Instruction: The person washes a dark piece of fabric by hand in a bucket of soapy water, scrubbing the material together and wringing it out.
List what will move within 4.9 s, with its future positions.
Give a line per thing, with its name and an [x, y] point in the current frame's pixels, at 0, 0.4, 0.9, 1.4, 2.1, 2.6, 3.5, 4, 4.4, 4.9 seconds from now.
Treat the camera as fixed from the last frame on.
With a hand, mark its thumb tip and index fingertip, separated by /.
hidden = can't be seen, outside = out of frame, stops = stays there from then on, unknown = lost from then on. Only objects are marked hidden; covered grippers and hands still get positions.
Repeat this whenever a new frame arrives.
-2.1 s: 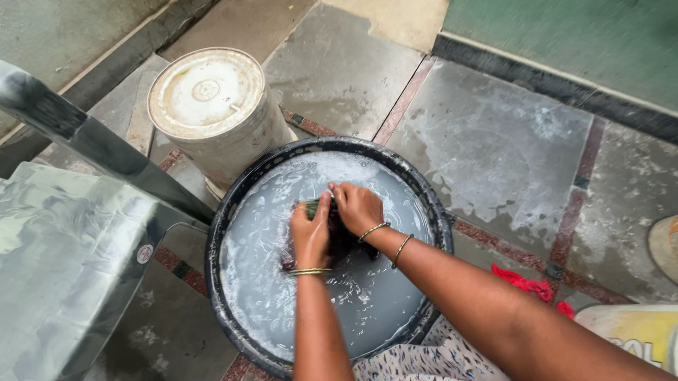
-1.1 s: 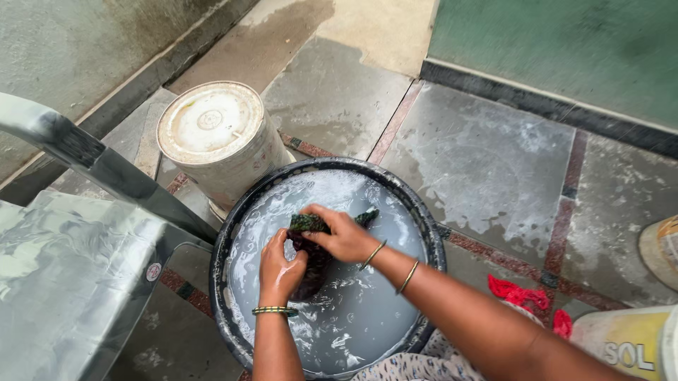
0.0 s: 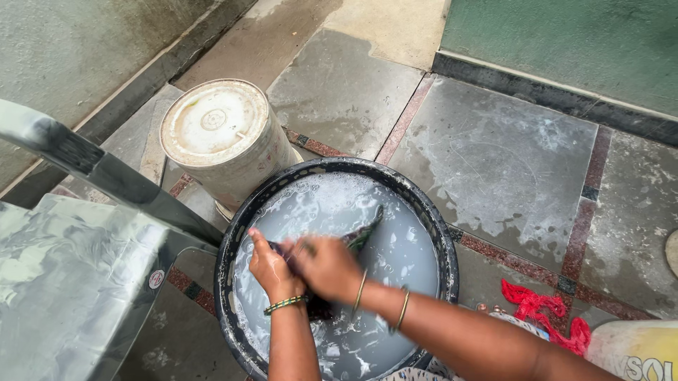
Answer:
dark maroon cloth with green trim: [316, 271] [324, 273] [335, 271] [324, 275] [322, 258] [333, 273] [333, 271] [331, 266] [337, 267] [333, 284]
left hand: [252, 233]/[276, 242] [259, 232]/[279, 250] [298, 231]/[308, 248] [285, 220]/[300, 241] [313, 228]/[309, 239] [281, 224]/[303, 249] [295, 215]/[307, 244] [297, 229]/[303, 256] [260, 225]/[285, 245] [273, 231]/[292, 248]
right hand: [291, 247]/[299, 253] [288, 252]/[290, 260] [307, 219]/[308, 235] [303, 213]/[314, 227] [322, 196]/[317, 201] [306, 219]/[310, 234] [309, 209]/[318, 221] [315, 219]/[316, 226] [284, 266]/[300, 272] [292, 227]/[301, 243]

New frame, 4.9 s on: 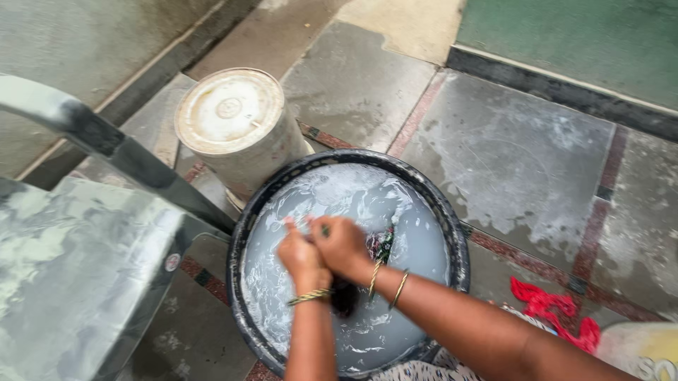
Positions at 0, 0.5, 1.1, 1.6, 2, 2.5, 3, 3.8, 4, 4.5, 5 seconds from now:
dark maroon cloth with green trim: [345, 277] [342, 281] [332, 271] [340, 247] [330, 268] [339, 264] [338, 255] [331, 266] [334, 256] [335, 257] [333, 252]
left hand: [286, 223]/[305, 241] [289, 223]/[310, 239] [289, 211]/[306, 229] [318, 224]/[315, 231] [269, 220]/[291, 225] [270, 233]/[289, 237] [300, 219]/[318, 230] [329, 235]/[321, 230] [332, 231]/[312, 224] [321, 241]/[316, 237] [318, 230]/[318, 229]
right hand: [306, 220]/[315, 236] [312, 235]/[315, 246] [308, 239]/[303, 231] [337, 189]/[343, 211] [299, 235]/[311, 246] [297, 242]/[305, 254] [329, 203]/[334, 219] [326, 243]/[304, 217] [328, 238]/[319, 225] [321, 216]/[319, 214] [319, 252]/[317, 215]

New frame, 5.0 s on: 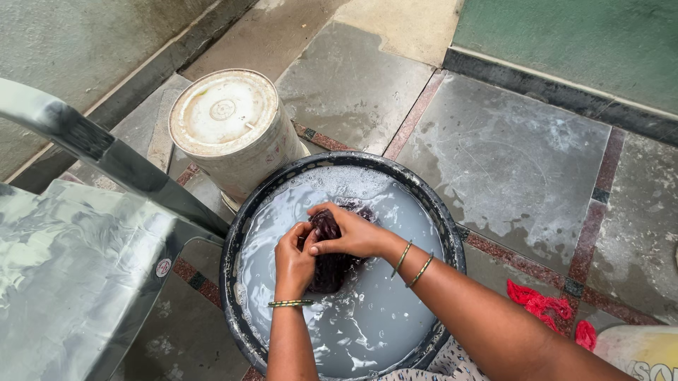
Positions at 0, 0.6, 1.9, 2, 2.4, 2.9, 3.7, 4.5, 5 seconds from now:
dark maroon cloth with green trim: [331, 252] [335, 247] [334, 244] [330, 246] [339, 238] [333, 243] [335, 254] [324, 239] [304, 213]
left hand: [316, 230]/[315, 229] [310, 224]/[314, 230] [313, 232]/[310, 233] [311, 232]/[307, 235] [306, 224]/[303, 229] [312, 227]/[306, 226] [323, 252]/[303, 230] [336, 263]/[301, 226] [324, 261]/[285, 230]
right hand: [317, 252]/[314, 215] [321, 219]/[324, 217] [316, 253]/[315, 224] [315, 252]/[313, 232] [324, 203]/[324, 208] [316, 252]/[320, 222] [337, 266]/[328, 243] [316, 232]/[315, 220] [294, 206]/[292, 190]

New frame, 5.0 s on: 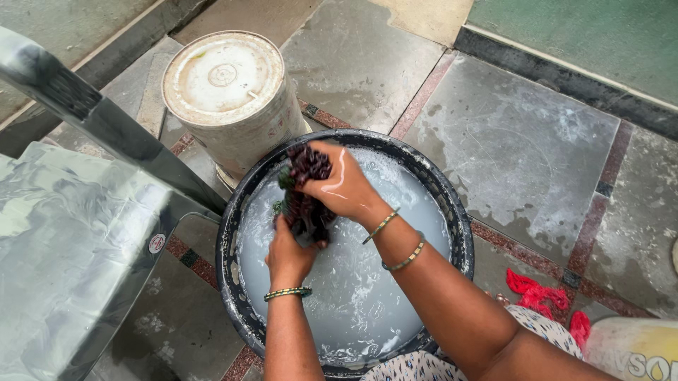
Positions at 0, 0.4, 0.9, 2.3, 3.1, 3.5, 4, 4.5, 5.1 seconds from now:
dark maroon cloth with green trim: [306, 195] [323, 220] [342, 239] [311, 219] [324, 221] [332, 224] [337, 229] [320, 247] [324, 237]
left hand: [325, 246]/[284, 212] [331, 256]/[290, 219] [337, 264]/[300, 217] [287, 197]/[296, 205] [308, 205]/[318, 210] [320, 202]/[328, 212] [311, 193]/[326, 204] [259, 201]/[281, 215] [295, 204]/[311, 211]
right hand: [298, 186]/[296, 169] [321, 225]/[322, 213] [342, 245]/[352, 231] [310, 226]/[314, 235] [331, 185]/[326, 187] [336, 184]/[337, 207] [333, 182]/[320, 195] [300, 231]/[304, 237] [318, 212]/[319, 220]

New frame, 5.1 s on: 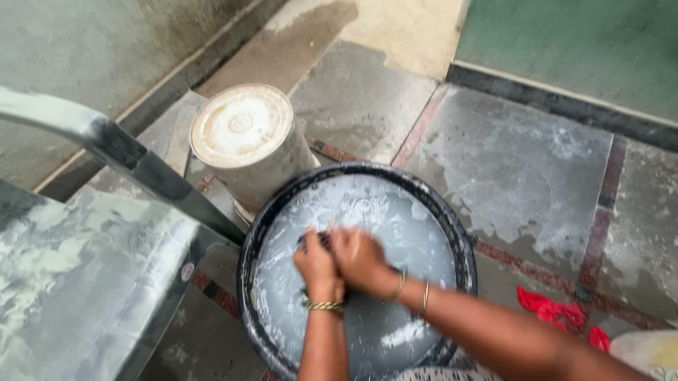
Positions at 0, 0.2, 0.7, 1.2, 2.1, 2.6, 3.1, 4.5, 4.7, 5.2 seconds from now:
dark maroon cloth with green trim: [337, 258] [347, 267] [347, 251] [345, 282] [360, 271] [355, 261] [346, 267] [360, 246] [359, 254] [355, 226]
left hand: [310, 231]/[324, 236] [312, 235]/[328, 243] [290, 228]/[309, 223] [294, 240]/[315, 253] [325, 221]/[346, 241] [321, 224]/[324, 241] [294, 231]/[311, 249] [329, 224]/[323, 241] [345, 231]/[332, 239] [328, 231]/[329, 232]
right hand: [330, 235]/[332, 243] [333, 221]/[338, 236] [336, 207]/[340, 224] [324, 240]/[329, 251] [340, 213]/[350, 231] [334, 222]/[338, 225] [319, 244]/[332, 256] [346, 257]/[321, 220] [346, 255]/[335, 231] [364, 182]/[359, 181]

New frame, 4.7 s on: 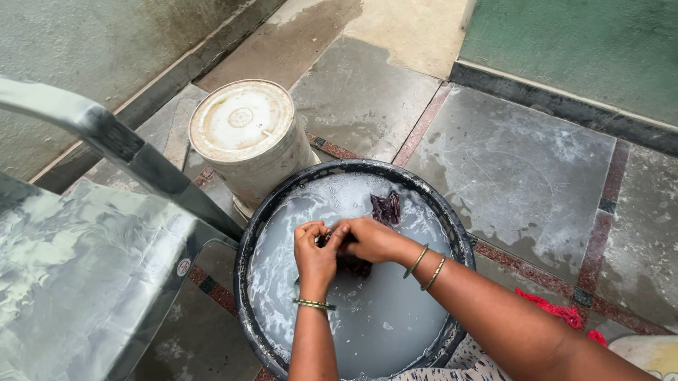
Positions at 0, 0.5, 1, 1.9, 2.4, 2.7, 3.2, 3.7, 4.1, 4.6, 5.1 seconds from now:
dark maroon cloth with green trim: [356, 250] [352, 222] [365, 257] [348, 258] [348, 245] [346, 251] [358, 261] [359, 263] [349, 257] [349, 241] [353, 261]
left hand: [343, 226]/[329, 235] [325, 226]/[326, 227] [312, 225]/[323, 234] [315, 216]/[327, 215] [325, 227]/[320, 238] [299, 213]/[312, 222] [299, 227]/[317, 242] [323, 217]/[336, 237] [319, 214]/[321, 220] [316, 217]/[316, 231] [300, 218]/[314, 226]
right hand: [343, 251]/[332, 227] [363, 178]/[357, 176] [333, 207]/[342, 228] [328, 207]/[315, 215] [343, 208]/[339, 197] [329, 213]/[338, 218] [320, 232]/[330, 242] [333, 210]/[346, 224] [330, 224]/[320, 218] [359, 186]/[354, 196] [326, 223]/[335, 239]

